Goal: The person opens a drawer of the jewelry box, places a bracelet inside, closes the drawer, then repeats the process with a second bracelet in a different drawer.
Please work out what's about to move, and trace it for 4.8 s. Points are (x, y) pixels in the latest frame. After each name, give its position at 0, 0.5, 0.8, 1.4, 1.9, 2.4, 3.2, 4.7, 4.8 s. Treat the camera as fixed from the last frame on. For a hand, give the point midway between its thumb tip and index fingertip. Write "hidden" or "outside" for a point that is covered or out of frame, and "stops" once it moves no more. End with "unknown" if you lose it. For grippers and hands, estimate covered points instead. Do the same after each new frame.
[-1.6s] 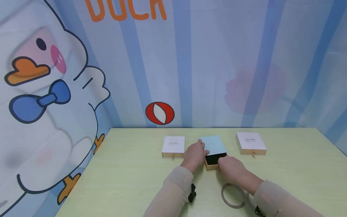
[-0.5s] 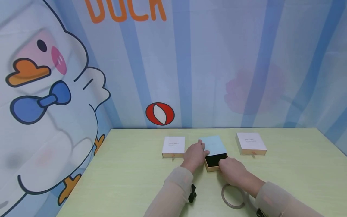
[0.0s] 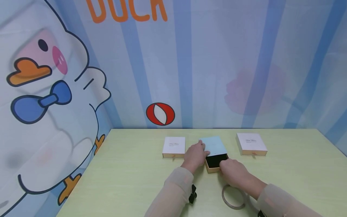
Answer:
right hand: (219, 167) (219, 168) (219, 169) (220, 170) (219, 171) (220, 172) (220, 173) (227, 182) (227, 182)

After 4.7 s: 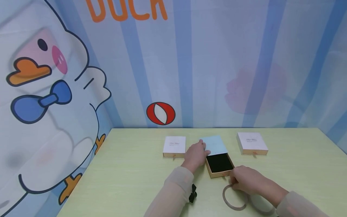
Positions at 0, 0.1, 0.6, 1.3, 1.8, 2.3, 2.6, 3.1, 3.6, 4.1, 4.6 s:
translucent mauve bangle bracelet: (235, 197) (235, 197) (236, 195) (235, 194) (235, 193) (236, 192) (236, 190) (236, 189) (236, 187) stops
right hand: (228, 181) (228, 181) (228, 178) (229, 180) (230, 179) (230, 178) (231, 177) (230, 176) (230, 175) stops

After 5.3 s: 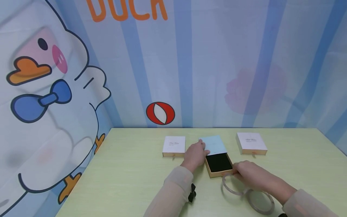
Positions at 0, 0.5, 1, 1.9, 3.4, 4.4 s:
translucent mauve bangle bracelet: (235, 184) (234, 182) (233, 180) (231, 178) (230, 173) (228, 171)
right hand: (228, 172) (229, 170) (229, 169) (229, 168) (229, 164) (229, 162)

